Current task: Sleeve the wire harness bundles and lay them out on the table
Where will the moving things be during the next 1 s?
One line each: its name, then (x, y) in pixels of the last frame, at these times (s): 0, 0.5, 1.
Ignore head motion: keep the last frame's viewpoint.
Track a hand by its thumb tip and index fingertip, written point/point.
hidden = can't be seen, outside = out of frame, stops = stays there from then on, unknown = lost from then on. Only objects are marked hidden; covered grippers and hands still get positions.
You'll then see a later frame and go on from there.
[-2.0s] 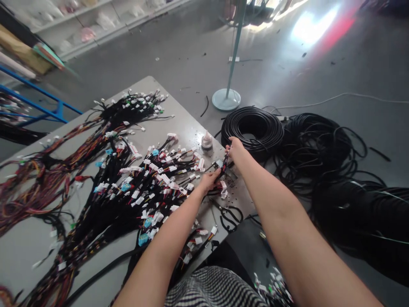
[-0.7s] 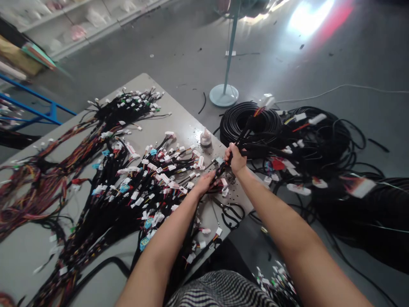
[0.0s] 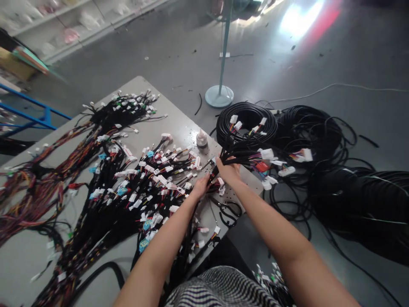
branched wire harness with white connectors: (222, 162) (215, 165) (209, 170)
right hand: (216, 154)/(218, 156) (226, 207)/(228, 203) (222, 208)/(223, 220)

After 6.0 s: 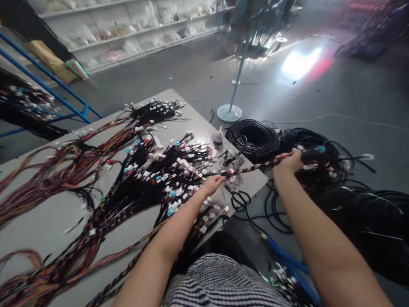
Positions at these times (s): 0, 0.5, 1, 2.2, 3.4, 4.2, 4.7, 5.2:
branched wire harness with white and blue connectors: (281, 159) (259, 131) (230, 156) (233, 155) (229, 157) (231, 155) (231, 155) (233, 152)
thin metal rod: hidden (225, 191) hidden (238, 168) (231, 156) stops
long black sleeve tubing: hidden hidden hidden hidden (222, 167) (222, 167) (224, 164) (215, 176)
left hand: (224, 178)/(225, 184) (227, 163)/(225, 167) (228, 161)/(226, 167) (227, 160)/(226, 166) (224, 156)/(227, 167) (228, 166)/(223, 173) (226, 159)/(223, 171) (219, 177)/(212, 186)

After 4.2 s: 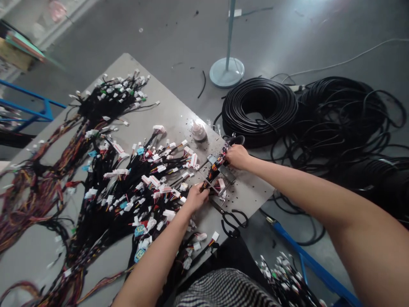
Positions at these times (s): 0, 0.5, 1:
long black sleeve tubing: (204, 187) (207, 183) (195, 204)
left hand: (212, 187)/(208, 193) (208, 177)/(206, 192) (198, 209)/(192, 218)
right hand: (227, 161)/(229, 162) (225, 157)/(228, 159) (234, 150)/(238, 152)

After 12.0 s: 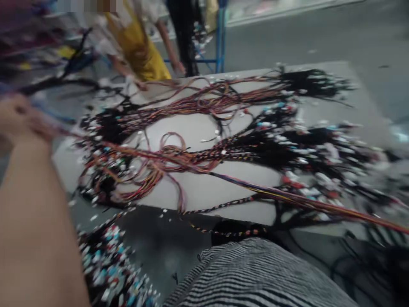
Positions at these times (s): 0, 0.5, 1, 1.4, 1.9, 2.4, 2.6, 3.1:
branched wire harness with white and blue connectors: hidden outside outside outside (372, 173) stops

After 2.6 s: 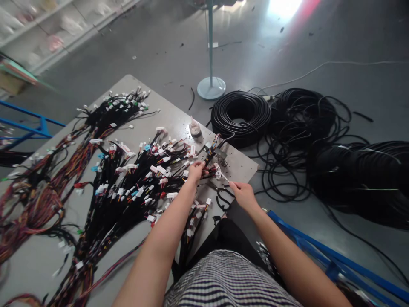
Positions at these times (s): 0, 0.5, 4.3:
branched wire harness with white and blue connectors: (211, 153) (211, 154) (180, 193)
thin metal rod: (226, 179) (213, 169) hidden
left hand: (206, 160)/(205, 163) (204, 160)/(205, 165) outside
right hand: (232, 182)/(228, 186) (219, 164)/(215, 174) unknown

